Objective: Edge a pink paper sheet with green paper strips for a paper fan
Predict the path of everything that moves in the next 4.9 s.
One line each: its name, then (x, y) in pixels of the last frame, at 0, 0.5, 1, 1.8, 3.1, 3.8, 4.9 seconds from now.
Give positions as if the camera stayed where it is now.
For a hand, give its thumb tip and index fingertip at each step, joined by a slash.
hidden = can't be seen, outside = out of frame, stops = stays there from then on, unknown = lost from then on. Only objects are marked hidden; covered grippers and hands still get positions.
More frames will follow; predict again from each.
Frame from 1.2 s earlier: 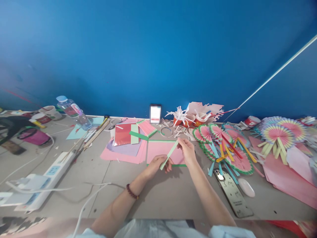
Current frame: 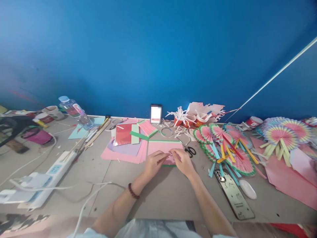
narrow light green strip: (168, 153) (168, 154) (169, 153) (168, 150) (167, 158) (163, 146) (162, 148)
white tape backing strip: hidden hidden hidden hidden hidden (193, 145) (180, 115)
left hand: (167, 157)/(170, 155) (167, 155)/(166, 153) (165, 153)/(164, 155) (162, 150)/(161, 153) (167, 158)/(169, 159) (156, 147)/(155, 149) (156, 147)/(154, 150)
right hand: (172, 153)/(168, 153) (173, 153)/(172, 158) (175, 152)/(171, 153) (177, 150)/(174, 149) (171, 156)/(168, 158) (209, 144)/(209, 146) (180, 116)/(179, 117)

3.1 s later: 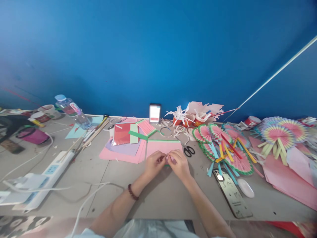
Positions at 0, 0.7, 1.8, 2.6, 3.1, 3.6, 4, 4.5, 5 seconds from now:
narrow light green strip: (166, 157) (162, 145) (161, 148) (164, 154) (173, 165) (166, 169) (160, 166) (171, 168) (159, 164)
white tape backing strip: hidden (192, 144) (179, 115) hidden hidden hidden hidden hidden hidden
left hand: (166, 157)/(168, 159) (155, 146)/(154, 148) (155, 147)/(153, 150) (161, 151)/(160, 154) (171, 164)/(169, 167) (159, 163)/(162, 164) (148, 177)/(153, 170) stops
right hand: (170, 156)/(167, 157) (208, 144)/(207, 146) (179, 116)/(178, 117) (172, 126)/(169, 127) (172, 162)/(173, 176) (173, 176)/(172, 175) (164, 167)/(164, 169) (164, 155)/(165, 158) (148, 163)/(152, 164)

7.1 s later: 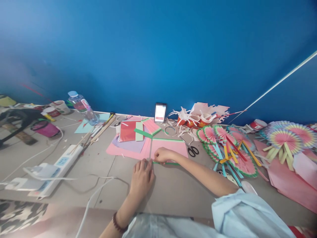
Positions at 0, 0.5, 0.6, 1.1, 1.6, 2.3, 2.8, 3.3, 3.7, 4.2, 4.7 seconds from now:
narrow light green strip: (162, 163) (163, 163) (163, 163) (163, 163) (165, 161) (167, 161) (166, 161) (167, 161) (167, 161) (169, 162) (170, 161)
left hand: (150, 170)/(152, 160) (149, 169)/(152, 160) (150, 170)/(153, 160) (150, 170)/(153, 160) (150, 170)/(152, 160) (149, 170)/(152, 161) (148, 170)/(152, 160) (148, 170)/(152, 161) (149, 167)/(151, 161) (162, 172)/(163, 161) (163, 174)/(164, 160)
right hand: (156, 162)/(158, 163) (156, 162)/(158, 163) (156, 162)/(158, 163) (156, 163)/(158, 163) (166, 162)/(165, 161) (171, 162)/(170, 161) (172, 162)/(170, 161) (172, 162)/(170, 162) (172, 162)/(169, 161) (171, 162)/(170, 161) (174, 161)/(173, 161)

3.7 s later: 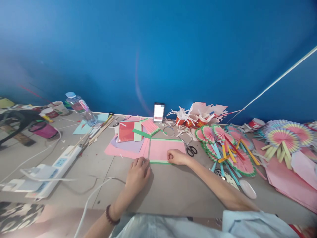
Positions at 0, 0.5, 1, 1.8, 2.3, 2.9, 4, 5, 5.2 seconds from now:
narrow light green strip: (164, 161) (166, 162) (168, 161) (169, 161) (172, 161) stops
left hand: (148, 167)/(150, 161) (160, 172)/(161, 161) (162, 175)/(163, 161) (162, 175)/(163, 161) (164, 175)/(165, 161) (156, 174)/(159, 161) (167, 158)/(168, 155) (167, 159)/(169, 157) (170, 162)/(173, 161)
right hand: (171, 162)/(168, 161) (170, 162)/(168, 161) (172, 161)/(171, 161) (173, 162)/(173, 161) (173, 169)/(167, 160) (177, 175)/(172, 163) (163, 125)/(164, 126) (181, 161)/(178, 162) (184, 162)/(181, 163)

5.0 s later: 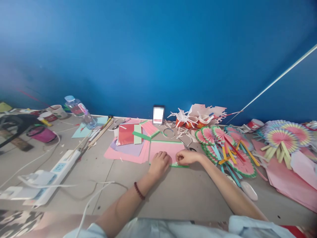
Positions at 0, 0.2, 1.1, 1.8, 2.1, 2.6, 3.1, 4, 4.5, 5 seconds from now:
curled white backing scrap: (189, 136) (189, 136) (189, 136) (186, 134) (183, 130) hidden hidden hidden hidden hidden
left hand: (168, 161)/(169, 159) (170, 164)/(173, 163) (172, 168)/(177, 167) stops
right hand: (182, 163)/(179, 164) (185, 164)/(181, 166) (182, 164)/(180, 165) (189, 135)/(185, 135) (187, 132)/(186, 131) (191, 131)/(190, 132) (185, 163)/(185, 161) (184, 165)/(184, 167) (182, 156)/(178, 156) (152, 134)/(154, 127)

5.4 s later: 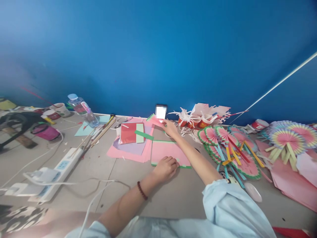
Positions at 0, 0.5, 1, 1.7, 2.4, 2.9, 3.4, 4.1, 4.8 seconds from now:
dark green paper strip: (144, 135) (144, 135) (144, 135) (144, 135) (144, 135) (145, 133) (140, 129) (137, 135) (134, 142)
wide light green paper piece: (140, 130) (140, 130) (140, 130) (140, 130) (140, 130) (142, 129) (138, 129) (142, 132) (170, 147)
left hand: (176, 168)/(178, 167) (175, 172)/(176, 162) (169, 160)/(173, 157) (151, 154)/(158, 149) (142, 139)/(140, 134) (141, 137)/(140, 132) (141, 138)/(143, 132) (143, 138)/(144, 131) (169, 150)/(167, 150)
right hand: (164, 127)/(161, 125) (172, 158)/(169, 151) (188, 166)/(179, 159) (185, 160)/(175, 153) (177, 165)/(174, 161) (179, 162)/(175, 159) (168, 160)/(164, 158) (168, 159)/(164, 159) (173, 146)/(171, 145)

